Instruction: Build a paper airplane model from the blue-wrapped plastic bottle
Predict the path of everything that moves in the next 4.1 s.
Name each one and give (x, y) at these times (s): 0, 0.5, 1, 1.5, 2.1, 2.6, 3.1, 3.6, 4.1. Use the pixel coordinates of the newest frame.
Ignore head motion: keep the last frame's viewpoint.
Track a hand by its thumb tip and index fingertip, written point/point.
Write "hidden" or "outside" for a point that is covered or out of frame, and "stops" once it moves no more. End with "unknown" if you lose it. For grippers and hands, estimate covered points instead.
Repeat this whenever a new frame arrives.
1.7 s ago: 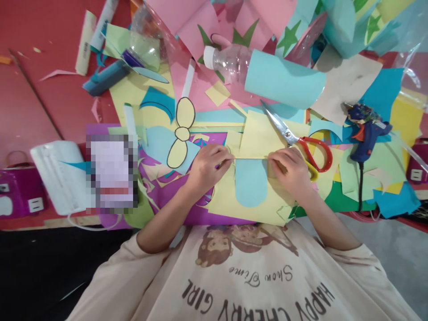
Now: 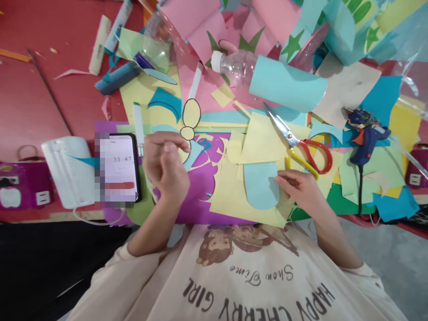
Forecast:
light blue rounded paper piece with yellow strip: (261, 185) (260, 185) (259, 185) (241, 178) (227, 162) (223, 151) (216, 153) (217, 158) (217, 158)
light blue rounded paper piece: (193, 154) (193, 154) (170, 148) (177, 130) (165, 134) (248, 171) (255, 179) (259, 179) (259, 179)
left hand: (172, 139)/(183, 145) (170, 154)/(171, 129) (171, 133)/(165, 119) (163, 130)/(148, 143) (158, 148)/(152, 158) (234, 176)/(230, 177) (229, 183)/(235, 169) (249, 192)/(257, 177) (249, 189)/(256, 177)
right hand: (274, 178)/(275, 182) (283, 179)/(279, 182) (275, 183)/(269, 180) (252, 188)/(244, 174) (236, 181)/(232, 161) (265, 179)/(254, 174) (267, 180)/(258, 178) (357, 151)/(359, 152) (359, 151)/(368, 152)

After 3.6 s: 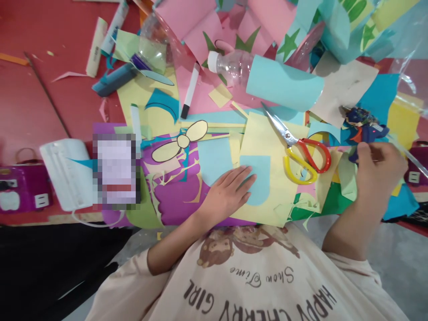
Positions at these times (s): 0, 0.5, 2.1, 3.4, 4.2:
dark blue hot glue gun: (366, 131) (371, 132) (390, 156) (276, 163) (279, 164)
right hand: (355, 150)/(357, 151) (357, 150)/(366, 151) (375, 166)/(366, 164) (269, 173)/(280, 185) (272, 174)/(284, 187)

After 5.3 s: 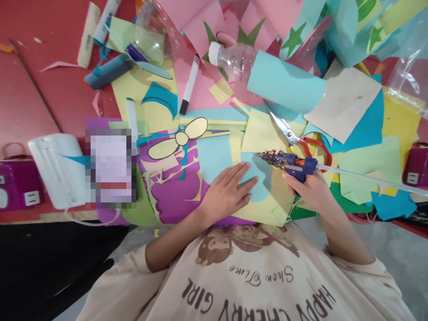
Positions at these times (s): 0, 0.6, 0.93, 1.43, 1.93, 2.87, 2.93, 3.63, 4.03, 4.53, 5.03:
thin yellow paper strip: hidden hidden hidden (222, 122) (222, 122) (222, 122) (222, 122) (231, 122) (227, 110) (257, 159) (256, 159)
dark blue hot glue gun: (293, 165) (301, 166) (306, 166) (312, 167) (307, 167) (362, 154) (373, 145) (372, 134) (359, 137) stops
left hand: (248, 191)/(256, 179) (249, 191)/(256, 179) (248, 191)/(256, 179) (248, 191)/(256, 179) (248, 191)/(256, 179) (249, 191)/(255, 178) (249, 192)/(255, 178) (222, 122)/(229, 117) (208, 117)/(208, 116) (235, 158)/(233, 161) (237, 159)/(236, 159)
right hand: (282, 174)/(289, 185) (287, 175)/(296, 187) (291, 175)/(301, 187) (296, 175)/(305, 190) (293, 176)/(303, 190) (354, 159)/(339, 161) (371, 152)/(352, 151) (380, 134)/(367, 147) (386, 139)/(367, 156) (283, 161)/(277, 155) (279, 160)/(276, 162)

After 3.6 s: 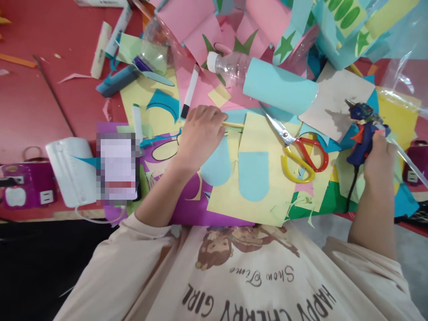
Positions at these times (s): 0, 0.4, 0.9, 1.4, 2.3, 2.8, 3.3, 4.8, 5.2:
thin yellow paper strip: (229, 124) (225, 113) (254, 158) (253, 159) (253, 151) stops
dark blue hot glue gun: (364, 132) (353, 135) stops
left hand: (221, 124)/(227, 120) (207, 120)/(208, 119) (233, 158)/(231, 161) (235, 159)/(234, 159) (235, 153)/(236, 156) (234, 153)/(235, 158) (233, 153)/(235, 158) (233, 154)/(234, 159) (237, 152)/(236, 154)
right hand: (375, 133)/(364, 145) (382, 137)/(364, 154) (279, 160)/(273, 154) (275, 159)/(272, 161) (273, 152)/(268, 156) stops

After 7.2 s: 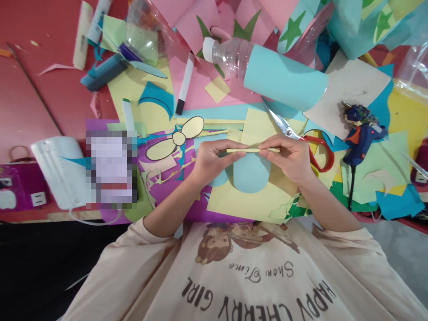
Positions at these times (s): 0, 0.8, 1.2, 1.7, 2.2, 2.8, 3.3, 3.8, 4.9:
yellow paper propeller: (179, 138) (179, 138) (178, 137) (179, 138) (168, 126) (237, 140) (237, 140) (237, 141) (244, 142)
dark blue hot glue gun: (362, 135) (362, 135) (362, 135) (362, 135) (364, 134) (381, 135) (416, 138) (422, 141) (295, 154)
left hand: (249, 153)/(248, 148) (210, 127)/(218, 111) (178, 138)/(175, 122) (182, 144)/(179, 135) (163, 135)/(160, 135) (240, 140)/(241, 135) (235, 143)/(241, 133) (235, 145)/(242, 134) (242, 154)/(250, 126)
right hand: (258, 153)/(258, 152) (269, 139)/(268, 141) (298, 115)/(301, 90) (346, 132)/(369, 105) (348, 149)/(362, 146) (364, 151)/(369, 151) (389, 153)/(389, 155) (389, 146)/(412, 144) (273, 166)/(277, 173)

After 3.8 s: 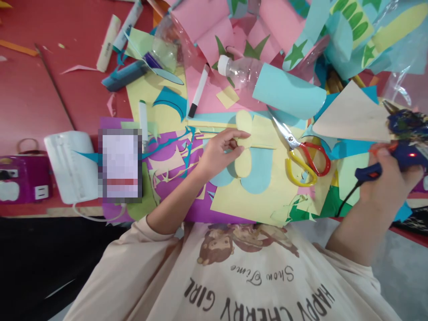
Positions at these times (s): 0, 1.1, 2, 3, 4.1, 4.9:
dark blue hot glue gun: (405, 150) (297, 157) (287, 158) (295, 157) (306, 156) (297, 157)
left hand: (242, 147)/(249, 138) (248, 156)/(257, 131) (248, 157)/(256, 129) (248, 156)/(254, 128) (248, 157)/(253, 126) (248, 158)/(258, 129)
right hand: (377, 153)/(396, 152) (276, 167)/(279, 175) (272, 168)/(277, 176) (277, 168)/(283, 177) (285, 165)/(285, 168) (279, 166)/(280, 174)

